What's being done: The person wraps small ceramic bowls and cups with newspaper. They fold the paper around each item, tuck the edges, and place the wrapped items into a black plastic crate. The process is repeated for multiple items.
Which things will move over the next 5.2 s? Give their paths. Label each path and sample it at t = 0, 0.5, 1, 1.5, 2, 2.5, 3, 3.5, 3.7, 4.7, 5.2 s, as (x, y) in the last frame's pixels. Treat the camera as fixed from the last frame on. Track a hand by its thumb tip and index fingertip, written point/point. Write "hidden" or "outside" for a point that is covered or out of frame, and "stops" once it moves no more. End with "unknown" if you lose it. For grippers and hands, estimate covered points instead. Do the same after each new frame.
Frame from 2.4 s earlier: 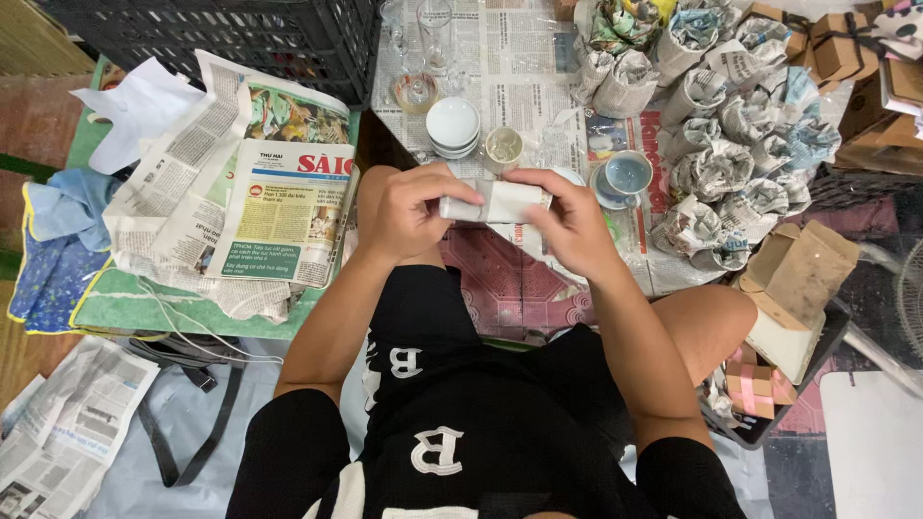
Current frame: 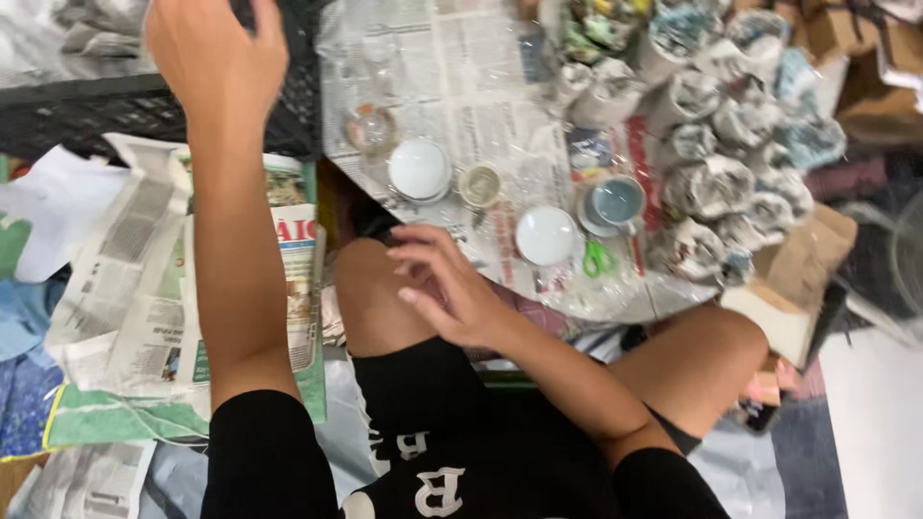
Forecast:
newspaper wrapping sheet with red and blue headlines: (609, 94) (609, 94) (620, 100) (634, 111) (528, 203) (550, 234) (580, 239) (580, 231) (570, 226) (573, 243) (480, 184)
right hand: (408, 294)/(394, 255) (573, 197)/(570, 177) (604, 134)/(614, 114) (624, 149)/(645, 131) (546, 260)/(573, 214) (560, 284)/(575, 236) (584, 277)/(621, 247) (601, 270)/(650, 268) (616, 266)/(636, 269) (585, 289)/(631, 257) (592, 261)/(622, 252)

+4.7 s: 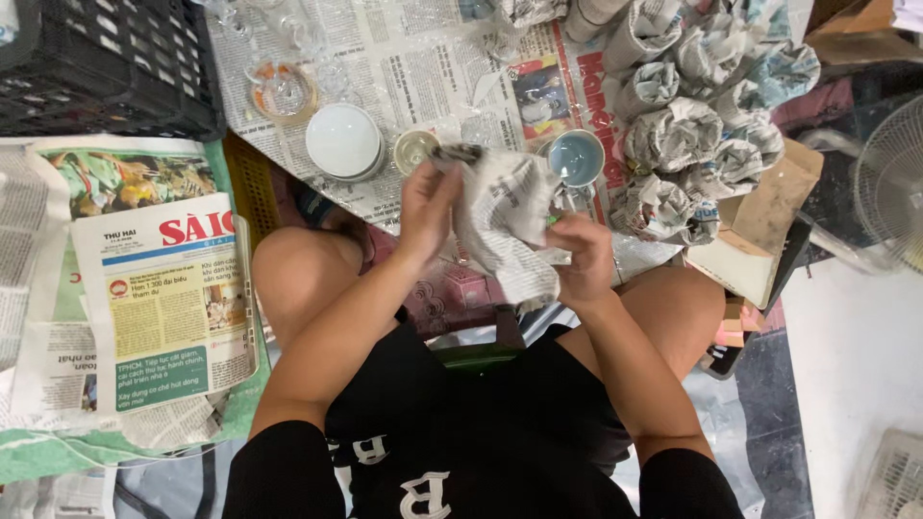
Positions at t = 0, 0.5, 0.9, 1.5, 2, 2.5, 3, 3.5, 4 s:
newspaper wrapping sheet with red and blue headlines: (502, 216) (382, 168) (398, 180) (450, 156) (566, 210) (508, 227) (461, 204) (448, 204) (511, 225)
clear glass cup with handle: hidden (499, 208) (537, 90) (529, 85) (533, 106) stops
left hand: (456, 169)/(466, 157) (314, 115)/(337, 102) (353, 115)/(367, 99) (401, 122)/(387, 75) (494, 195)/(496, 179) (468, 190)/(466, 169) (428, 143)/(423, 150) (421, 168)/(410, 140) (455, 172)/(456, 148)
right hand: (521, 264)/(562, 229) (517, 242)/(543, 236) (545, 109)/(552, 99) (543, 120)/(536, 82) (601, 193)/(601, 161) (549, 228)/(554, 207) (514, 220)/(524, 184) (545, 205)/(548, 182) (564, 192)/(578, 169)

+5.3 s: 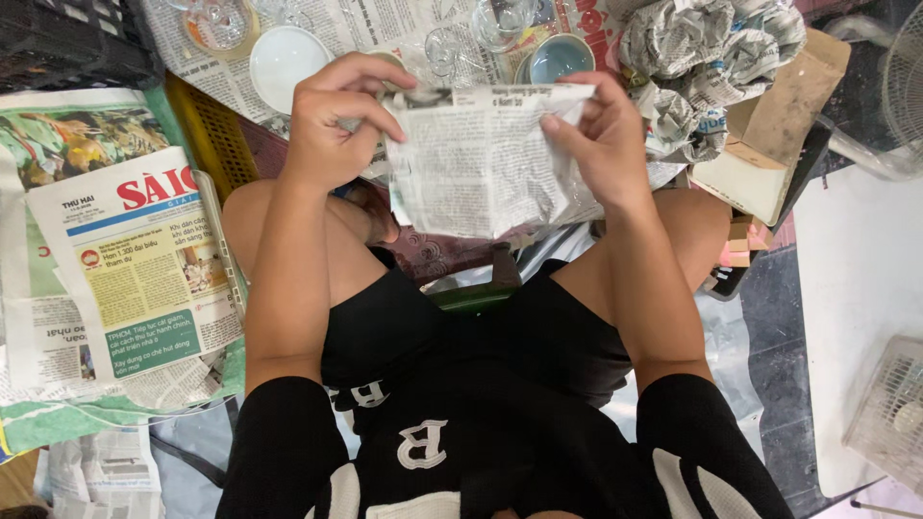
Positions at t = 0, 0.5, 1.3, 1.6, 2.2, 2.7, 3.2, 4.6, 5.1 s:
newspaper wrapping sheet with red and blue headlines: (487, 159) (510, 173) (484, 179) (493, 167) (481, 192) (493, 177) (446, 156) (457, 145) (453, 163)
left hand: (373, 114)/(399, 125) (493, 171)/(485, 152) (463, 140)/(455, 130) (419, 141)/(409, 139) (463, 147)/(452, 146) (433, 151)/(424, 134) (430, 141)/(417, 134) (385, 126)/(404, 142) (419, 141)/(420, 133)
right hand: (548, 120)/(563, 80) (527, 163)/(542, 124) (545, 89)/(546, 86) (576, 77)/(572, 73) (537, 95)/(526, 91) (574, 84)/(562, 80) (494, 161)/(496, 133) (531, 99)/(511, 86) (482, 137)/(482, 126)

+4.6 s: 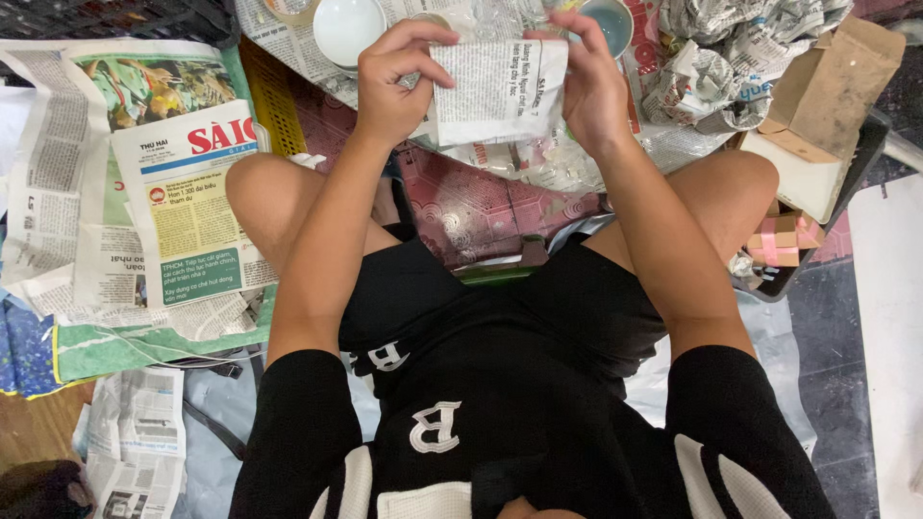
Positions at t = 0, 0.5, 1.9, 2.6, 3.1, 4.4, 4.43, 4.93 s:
newspaper wrapping sheet with red and blue headlines: (498, 91) (493, 110) (511, 71) (505, 95) (511, 88) (497, 121) (499, 127) (508, 107)
left hand: (434, 68)/(450, 80) (463, 80)/(464, 75) (490, 81)/(484, 79) (461, 77)/(472, 85) (481, 75)/(481, 66) (492, 104)/(489, 102) (495, 116)/(491, 114) (486, 100)/(486, 88)
right hand: (571, 51)/(552, 38) (522, 89)/(522, 82) (526, 83)/(524, 67) (545, 88)/(526, 84) (525, 85)/(537, 50) (525, 95)/(530, 97) (522, 103)/(528, 100) (531, 102)/(529, 85)

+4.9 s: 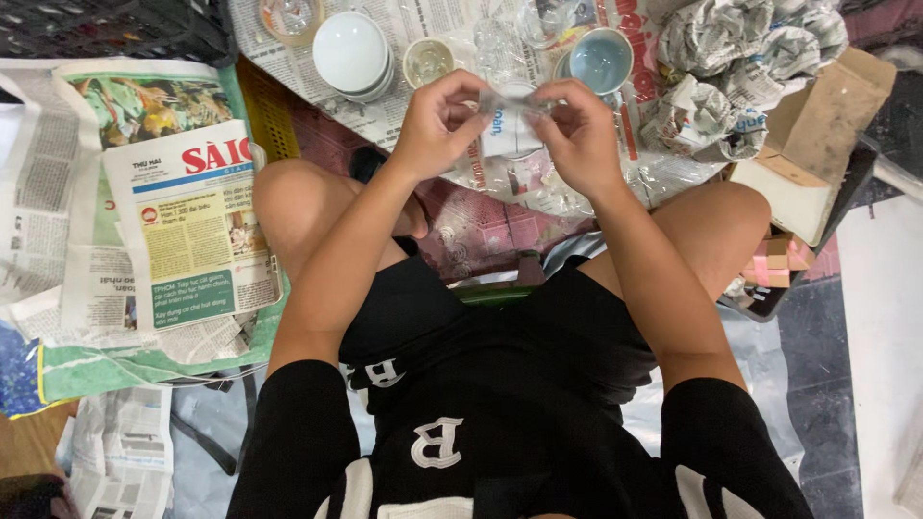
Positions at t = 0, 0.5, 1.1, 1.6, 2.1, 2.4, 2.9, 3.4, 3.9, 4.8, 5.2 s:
newspaper wrapping sheet with red and blue headlines: (511, 124) (504, 111) (250, 72) outside hidden hidden hidden hidden hidden hidden hidden
slim newspaper-wrapped bundle: hidden hidden outside outside outside outside outside outside outside (529, 87) (516, 74)
left hand: (489, 117)/(490, 105) (490, 112)/(494, 93) (244, 99)/(236, 94) outside unknown
right hand: (534, 119)/(532, 102) (526, 118)/(536, 87) (415, 162)/(396, 120) (349, 204)/(321, 148) (391, 193)/(375, 149) (451, 128)/(436, 111) outside outside (583, 19)/(596, 10) (568, 117)/(564, 102) (570, 108)/(588, 74)

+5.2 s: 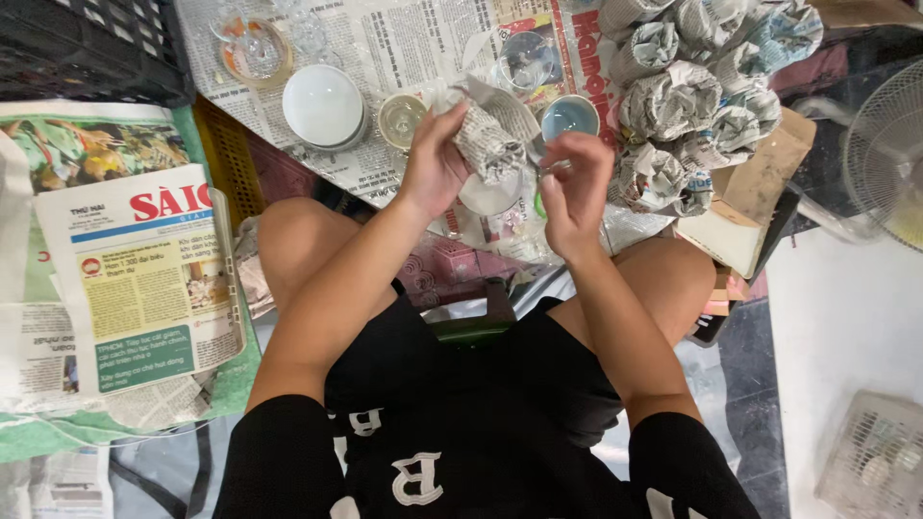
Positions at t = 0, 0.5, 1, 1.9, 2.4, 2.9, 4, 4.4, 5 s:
slim newspaper-wrapped bundle: (487, 134) (495, 139) (509, 149) (494, 149) (519, 164) (538, 196) (630, 236) (650, 236) (676, 238)
left hand: (459, 105)/(474, 100) (468, 102)/(478, 100) (486, 116)/(486, 133) (435, 110)/(468, 109) (461, 112)/(505, 135) (485, 127)/(525, 176) (555, 208)/(575, 222) (555, 214)/(569, 233) (544, 202)/(562, 225)
right hand: (543, 178)/(560, 146) (504, 183)/(523, 150) (511, 176)/(553, 168) (545, 182)/(565, 180) (579, 190)/(609, 197) (603, 221)/(631, 230) (711, 190)/(718, 201) (758, 194)/(759, 206) (827, 169)/(821, 184)

